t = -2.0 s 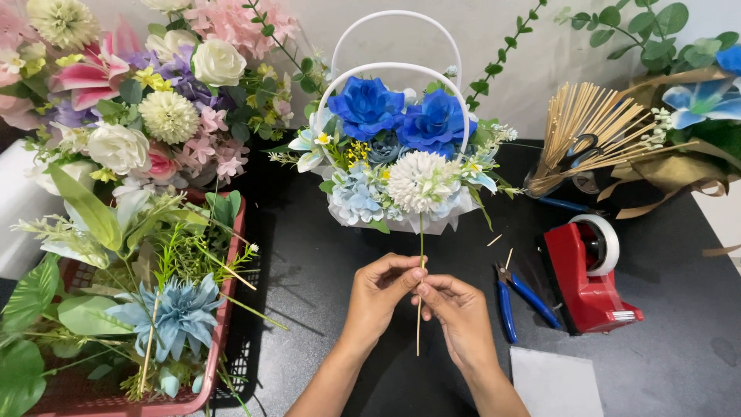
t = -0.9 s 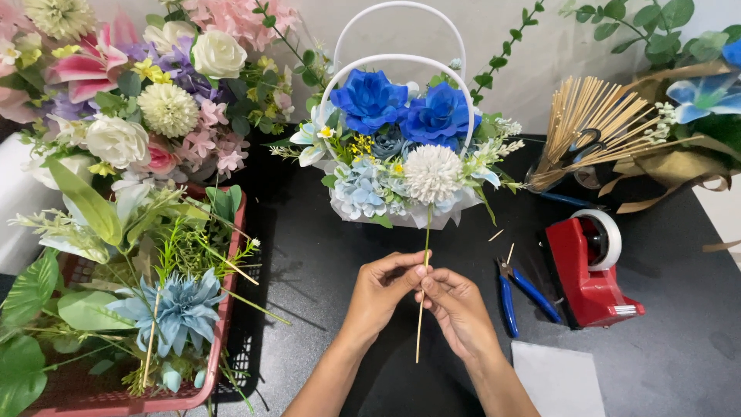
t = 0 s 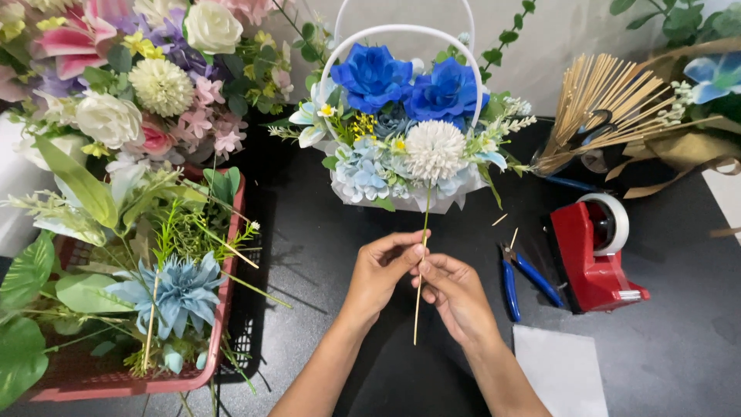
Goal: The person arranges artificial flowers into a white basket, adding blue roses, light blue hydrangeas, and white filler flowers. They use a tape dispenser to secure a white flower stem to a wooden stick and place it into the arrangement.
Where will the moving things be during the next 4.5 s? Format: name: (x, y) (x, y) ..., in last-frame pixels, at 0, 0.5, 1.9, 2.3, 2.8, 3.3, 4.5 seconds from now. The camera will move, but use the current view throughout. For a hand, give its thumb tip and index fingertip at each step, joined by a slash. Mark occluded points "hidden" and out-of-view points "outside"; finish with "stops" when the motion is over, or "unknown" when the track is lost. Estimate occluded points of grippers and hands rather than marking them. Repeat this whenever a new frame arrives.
white pompom flower with wooden stick stem: (434, 155) (435, 106) (425, 158) (429, 158) (420, 159) (418, 159) (636, 209)
left hand: (423, 245)/(426, 230) (435, 215)/(434, 199) (430, 256)/(431, 236) (427, 254)/(430, 234) (423, 251)/(420, 235) (421, 250)/(419, 237) (584, 281)/(590, 264)
right hand: (420, 263)/(415, 260) (429, 230)/(425, 229) (425, 285)/(422, 279) (422, 288)/(418, 281) (490, 275)/(484, 266) (644, 265)/(633, 270) (635, 271)/(633, 271)

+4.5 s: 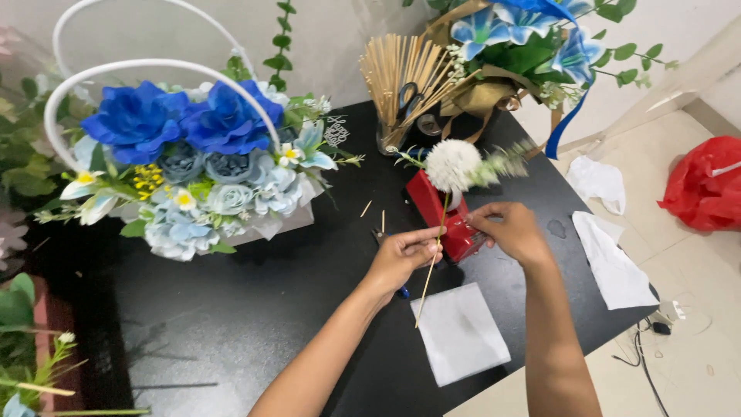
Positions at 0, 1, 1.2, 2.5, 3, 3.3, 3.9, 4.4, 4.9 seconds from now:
white pompom flower with wooden stick stem: (453, 169) (465, 164) (464, 164) (465, 158) (406, 139) (352, 143) (374, 177) (376, 177) (349, 163)
small piece of clear tape: (470, 224) (502, 260) (494, 266) (493, 265) (421, 246) (361, 268) (327, 285) (320, 282) hidden
left hand: (436, 247)/(439, 229) (446, 230)/(445, 221) (446, 230)/(445, 221) (446, 228)/(444, 218) (399, 240)/(383, 231) (349, 258)/(333, 255) (320, 291)/(306, 296) (316, 289)/(305, 298) (309, 287)/(295, 278)
right hand: (473, 220)/(474, 220) (508, 252)/(504, 255) (494, 260)/(494, 269) (492, 264)/(488, 257) (418, 251)/(423, 241) (364, 268)/(367, 266) (335, 279)/(344, 281) (331, 280)/(329, 274) (314, 266)/(311, 261)

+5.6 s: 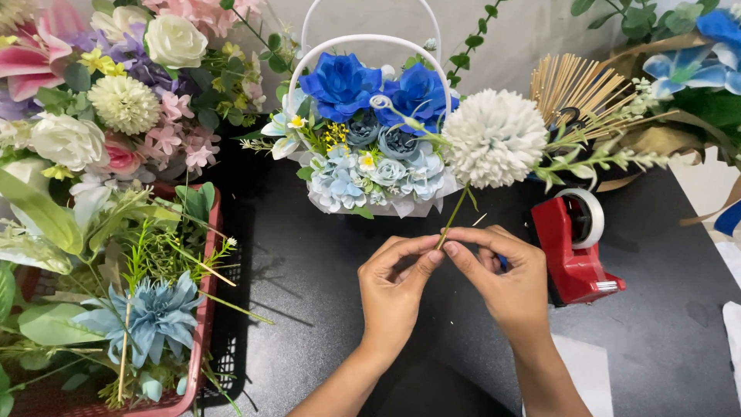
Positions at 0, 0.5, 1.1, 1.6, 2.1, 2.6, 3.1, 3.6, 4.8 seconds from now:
white pompom flower with wooden stick stem: (493, 144) (479, 150) (469, 149) (491, 149) (476, 135) (502, 156) (500, 168) (473, 139) (490, 165)
left hand: (442, 255)/(439, 240) (439, 259)/(433, 248) (440, 286)/(422, 266) (436, 276)/(425, 263) (438, 269)/(443, 268) (446, 306)/(448, 308) (443, 309)/(446, 310) (440, 265)/(442, 263) (437, 298)/(437, 297)
right hand: (449, 248)/(451, 226) (445, 247)/(441, 244) (447, 267)/(432, 255) (443, 262)/(439, 259) (443, 258)/(437, 250) (452, 289)/(438, 295) (449, 295)/(441, 297) (440, 251)/(437, 246) (441, 279)/(436, 283)

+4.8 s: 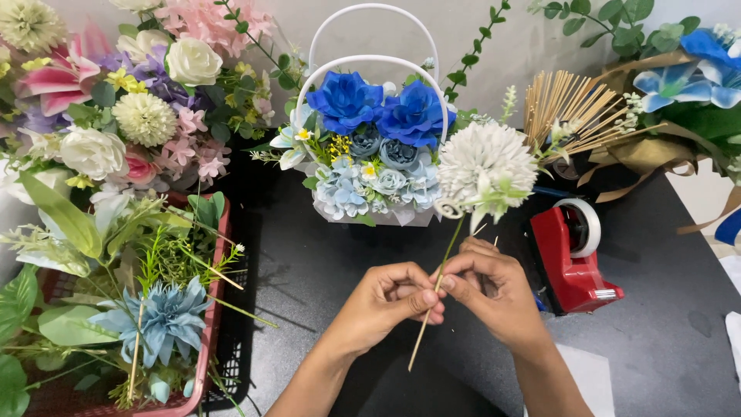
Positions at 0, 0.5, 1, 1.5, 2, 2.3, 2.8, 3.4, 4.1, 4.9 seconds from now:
white pompom flower with wooden stick stem: (485, 171) (459, 152) (482, 165) (497, 164) (498, 167) (493, 170) (471, 171) (433, 154) (474, 151) (479, 149)
left hand: (437, 297)/(437, 297) (431, 271)/(434, 274) (443, 303)/(449, 304) (437, 281)/(443, 279) (436, 288)/(442, 291) (440, 297)/(447, 303) (433, 275)/(435, 269) (440, 293)/(444, 292) (435, 275)/(437, 266) (430, 271)/(435, 271)
right hand: (439, 278)/(436, 283) (432, 259)/(431, 260) (447, 288)/(438, 287) (440, 264)/(441, 268) (441, 273)/(434, 277) (440, 282)/(439, 291) (434, 258)/(434, 265) (442, 277)/(425, 273) (435, 259)/(436, 268) (431, 257)/(427, 260)

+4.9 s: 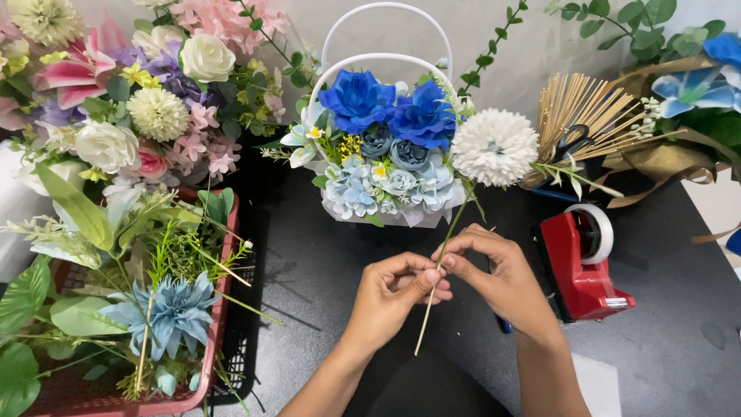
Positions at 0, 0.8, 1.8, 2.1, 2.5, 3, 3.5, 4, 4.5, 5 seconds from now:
white pompom flower with wooden stick stem: (493, 152) (438, 143) (462, 153) (469, 144) (473, 148) (492, 162) (485, 179) (482, 174) (449, 155) (450, 158)
left hand: (440, 274)/(444, 274) (426, 255)/(429, 251) (436, 271)/(443, 265) (430, 254)/(432, 252) (425, 255)/(430, 252) (432, 260)/(434, 264) (438, 279)/(436, 280) (424, 258)/(424, 252) (425, 255)/(429, 254) (429, 260)/(432, 261)
right hand: (442, 260)/(437, 263) (424, 242)/(423, 242) (437, 263)/(429, 263) (428, 246)/(427, 248) (424, 248)/(427, 249) (430, 253)/(431, 251) (440, 267)/(433, 271) (425, 245)/(424, 246) (428, 246)/(426, 240) (430, 253)/(429, 251)

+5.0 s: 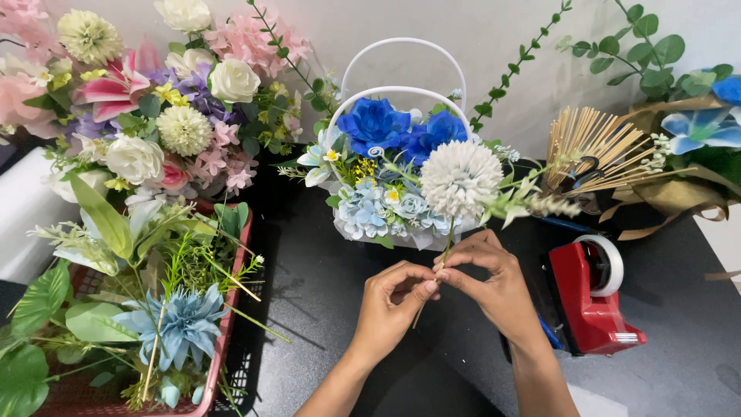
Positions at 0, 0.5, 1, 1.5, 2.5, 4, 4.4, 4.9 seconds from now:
white pompom flower with wooden stick stem: (461, 183) (457, 168) (470, 170) (477, 175) (478, 189) (516, 193) (483, 172) (476, 175)
right hand: (438, 274)/(437, 272) (430, 263)/(435, 269) (441, 271)/(436, 266) (437, 269)/(436, 274) (438, 271)/(428, 263) (439, 269)/(435, 272) (443, 260)/(428, 259) (430, 265)/(435, 272)

